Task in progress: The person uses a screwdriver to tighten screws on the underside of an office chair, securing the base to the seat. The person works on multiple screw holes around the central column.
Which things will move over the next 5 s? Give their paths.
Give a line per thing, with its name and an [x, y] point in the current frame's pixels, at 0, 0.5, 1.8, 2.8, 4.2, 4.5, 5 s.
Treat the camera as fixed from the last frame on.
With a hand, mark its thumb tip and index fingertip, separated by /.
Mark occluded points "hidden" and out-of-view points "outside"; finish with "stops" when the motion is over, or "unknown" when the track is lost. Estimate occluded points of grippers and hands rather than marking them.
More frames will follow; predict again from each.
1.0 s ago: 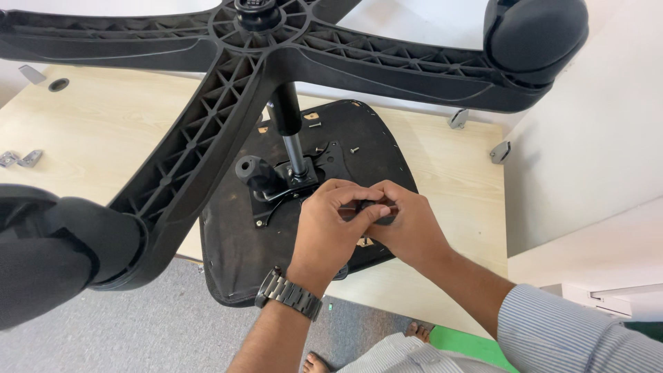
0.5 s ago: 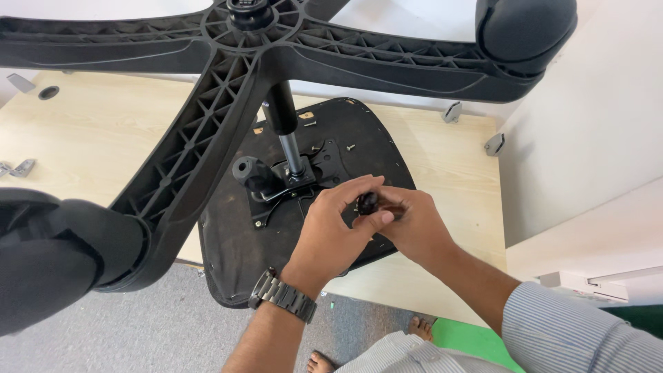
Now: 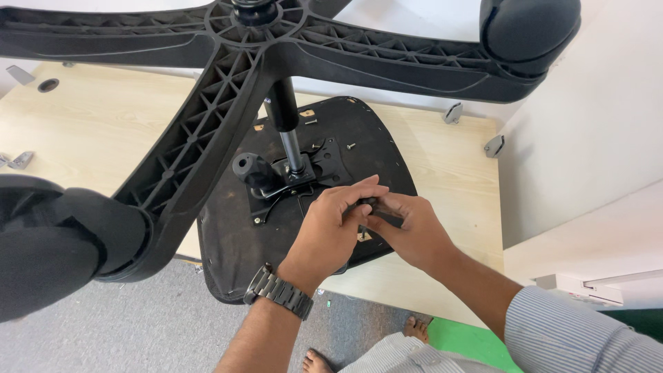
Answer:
left hand: [371, 203]/[388, 185] [380, 211]/[375, 179] [378, 203]/[368, 181] [380, 196]/[380, 182] [392, 207]/[384, 191] [386, 201]/[383, 178] [382, 205]/[381, 182]
right hand: [365, 222]/[362, 210] [364, 229]/[367, 175] [361, 218]/[356, 176] [364, 221]/[359, 181] [370, 223]/[366, 207] [367, 219]/[366, 206] [363, 222]/[362, 198]

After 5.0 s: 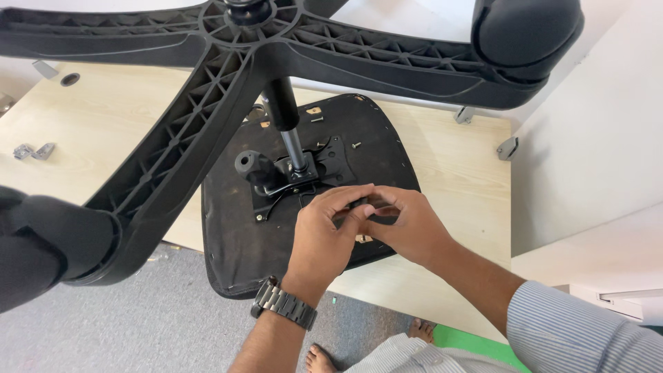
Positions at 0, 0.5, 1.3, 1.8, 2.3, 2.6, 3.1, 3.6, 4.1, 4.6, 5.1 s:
left hand: [372, 209]/[372, 186] [380, 209]/[373, 188] [367, 205]/[372, 184] [379, 211]/[374, 185] [379, 209]/[375, 189] [365, 202]/[375, 179] [370, 203]/[375, 184] [382, 210]/[377, 189] [384, 205]/[384, 180] [377, 208]/[372, 180] [371, 209]/[378, 190]

